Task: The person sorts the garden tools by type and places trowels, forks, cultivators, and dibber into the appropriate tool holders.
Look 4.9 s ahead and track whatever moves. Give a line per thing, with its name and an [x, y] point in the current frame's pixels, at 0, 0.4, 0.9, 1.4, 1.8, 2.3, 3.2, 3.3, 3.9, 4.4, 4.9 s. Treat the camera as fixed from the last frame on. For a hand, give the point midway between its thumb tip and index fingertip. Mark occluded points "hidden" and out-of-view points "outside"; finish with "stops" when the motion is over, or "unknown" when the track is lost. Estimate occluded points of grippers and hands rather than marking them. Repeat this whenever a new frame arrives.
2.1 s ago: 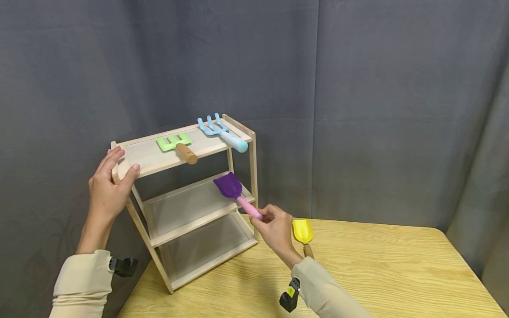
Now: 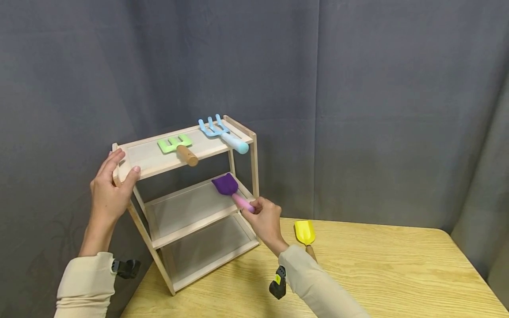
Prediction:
right hand: [247, 206] [247, 207] [248, 207] [249, 204] [252, 208] [260, 210] [283, 217] [286, 216] [304, 220] [311, 224] [318, 227]

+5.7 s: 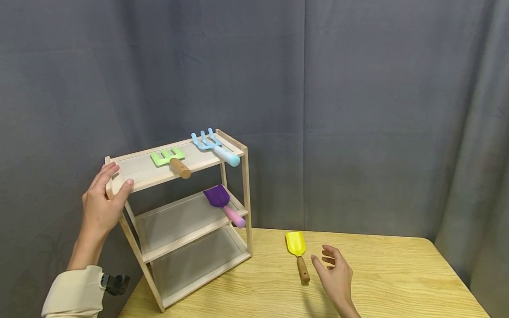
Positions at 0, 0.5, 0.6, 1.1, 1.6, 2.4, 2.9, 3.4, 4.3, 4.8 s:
right hand: [315, 246] [312, 252] [313, 253] [311, 259] [309, 264] [304, 269] [302, 268] [304, 269] [307, 268] [309, 269]

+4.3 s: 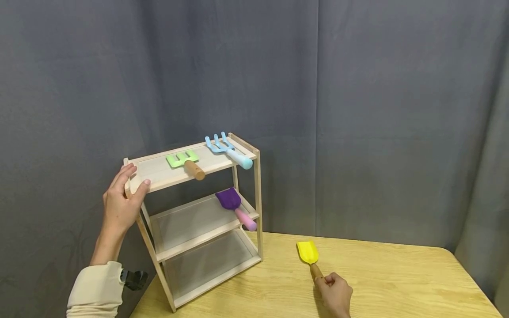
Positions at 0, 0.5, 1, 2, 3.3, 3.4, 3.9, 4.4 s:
yellow trowel with wooden handle: [312, 262] [313, 264] [314, 261] [312, 261] [291, 272] [289, 274] [279, 273] [267, 268]
right hand: [318, 274] [320, 275] [322, 274] [326, 277] [313, 289] [311, 290] [302, 290] [291, 285]

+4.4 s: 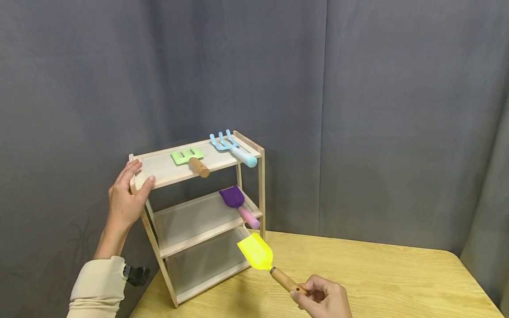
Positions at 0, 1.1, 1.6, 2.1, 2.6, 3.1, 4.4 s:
yellow trowel with wooden handle: [270, 267] [252, 260] [243, 251] [237, 239] [228, 235] [222, 227] [213, 218]
right hand: [294, 285] [275, 280] [263, 272] [256, 261] [247, 254] [239, 245] [226, 231]

